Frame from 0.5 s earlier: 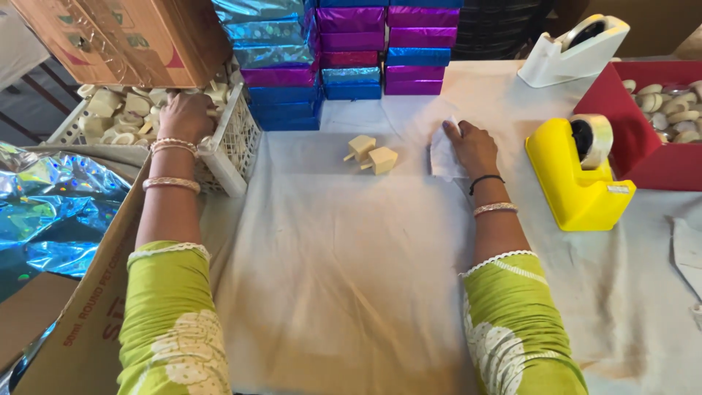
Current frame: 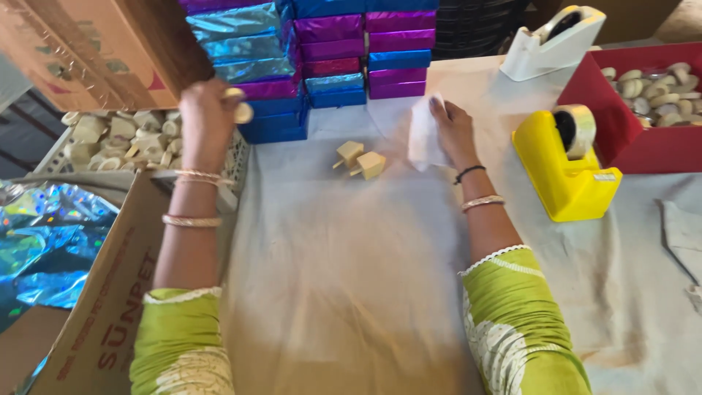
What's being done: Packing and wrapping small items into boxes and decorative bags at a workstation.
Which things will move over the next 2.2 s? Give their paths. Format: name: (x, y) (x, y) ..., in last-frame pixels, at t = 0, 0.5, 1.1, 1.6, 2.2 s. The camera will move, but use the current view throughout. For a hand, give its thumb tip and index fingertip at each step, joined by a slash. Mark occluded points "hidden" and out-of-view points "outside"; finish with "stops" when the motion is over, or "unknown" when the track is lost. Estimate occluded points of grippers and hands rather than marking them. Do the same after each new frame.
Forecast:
white wiping cloth: (424, 134) (380, 145) (384, 141) (389, 114) (421, 137)
bunch of round wooden spinning tops: (238, 106) (368, 106) (367, 112) (379, 122) (394, 134)
left hand: (239, 98)/(232, 93) (363, 113)/(370, 100) (369, 118)/(371, 116) (374, 117)/(381, 112) (394, 130)/(398, 133)
right hand: (432, 100)/(431, 112) (378, 122)/(373, 106) (389, 110)/(391, 103) (385, 110)/(393, 104) (415, 101)/(417, 105)

